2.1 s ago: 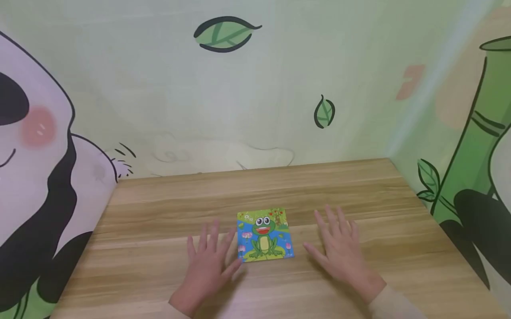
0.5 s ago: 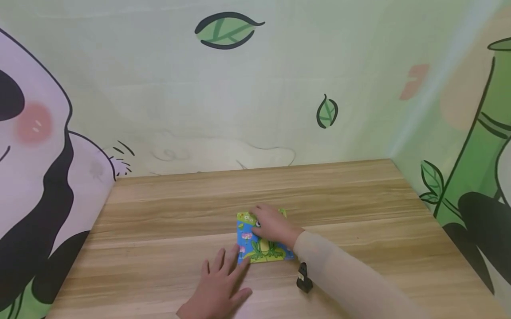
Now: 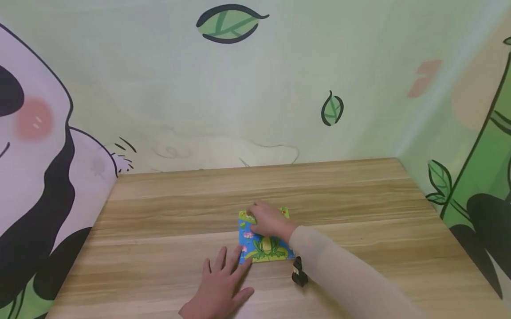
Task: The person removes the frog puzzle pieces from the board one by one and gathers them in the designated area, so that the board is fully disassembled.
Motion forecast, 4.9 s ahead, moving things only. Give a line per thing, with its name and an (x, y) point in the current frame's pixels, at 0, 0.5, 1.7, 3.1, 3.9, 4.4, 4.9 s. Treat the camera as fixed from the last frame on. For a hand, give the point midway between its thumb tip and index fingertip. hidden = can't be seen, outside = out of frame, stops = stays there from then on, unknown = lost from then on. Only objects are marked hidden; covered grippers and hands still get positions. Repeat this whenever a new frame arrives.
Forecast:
green and blue corner puzzle piece with white flower: (247, 219) (246, 220) (248, 218) (249, 217) (252, 217) (285, 212) (314, 216)
left hand: (251, 264) (251, 265) (251, 264) (243, 239) (243, 239) unknown
right hand: (247, 217) (246, 218) (245, 215) (246, 213) (248, 207) (281, 199) (307, 203)

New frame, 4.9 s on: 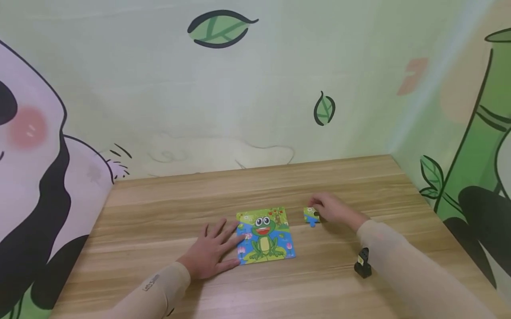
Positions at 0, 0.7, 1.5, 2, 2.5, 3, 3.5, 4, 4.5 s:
right hand: (304, 202) (276, 203) (251, 218) (250, 220) (251, 220) (253, 211) (256, 213) stops

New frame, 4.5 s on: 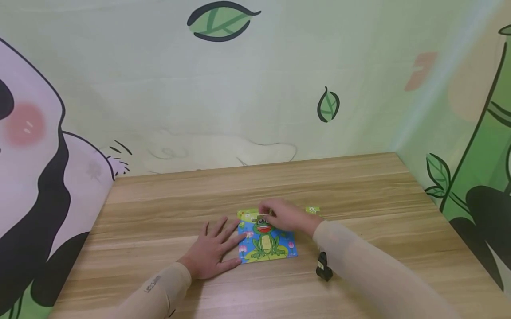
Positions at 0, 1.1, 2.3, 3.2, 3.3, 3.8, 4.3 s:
frog eyes puzzle piece: (263, 218) (262, 219) (315, 203) (337, 209) stops
right hand: (259, 214) (259, 217) (307, 194) (327, 198) (328, 198) (326, 192) (308, 193)

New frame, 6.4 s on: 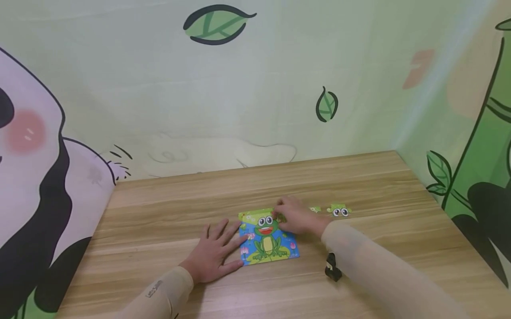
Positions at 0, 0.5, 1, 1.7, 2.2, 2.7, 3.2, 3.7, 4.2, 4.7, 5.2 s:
green corner puzzle piece with red fruit tree: (279, 218) (279, 218) (280, 218) (282, 216) (300, 211) (350, 201) (364, 207) stops
right hand: (272, 219) (273, 219) (272, 217) (273, 208) (293, 199) (340, 190) (353, 194) (354, 191) (347, 191) (340, 193) (311, 196)

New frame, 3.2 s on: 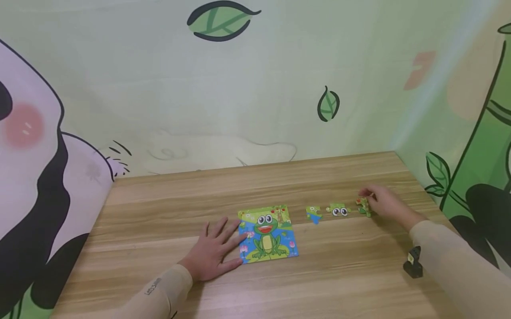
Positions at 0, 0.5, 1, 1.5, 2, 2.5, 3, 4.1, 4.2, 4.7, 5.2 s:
blue puzzle piece with pink lotus: (250, 235) (250, 235) (250, 235) (250, 235) (250, 235) (250, 235) (250, 235) (249, 233) (250, 233) (253, 230) (306, 227)
right hand: (352, 194) (353, 191) (347, 191) (339, 192) (311, 195) (267, 216) (251, 225) (247, 226) (247, 225) (253, 216) (298, 214)

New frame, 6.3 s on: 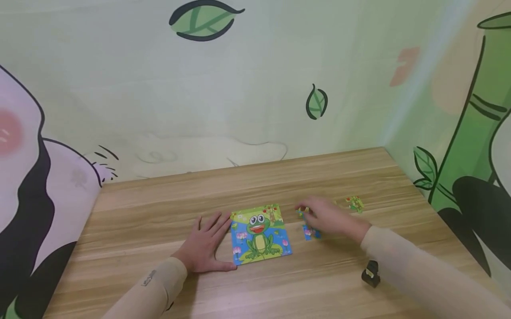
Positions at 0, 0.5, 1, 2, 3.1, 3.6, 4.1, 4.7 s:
right hand: (293, 207) (261, 220) (252, 224) stops

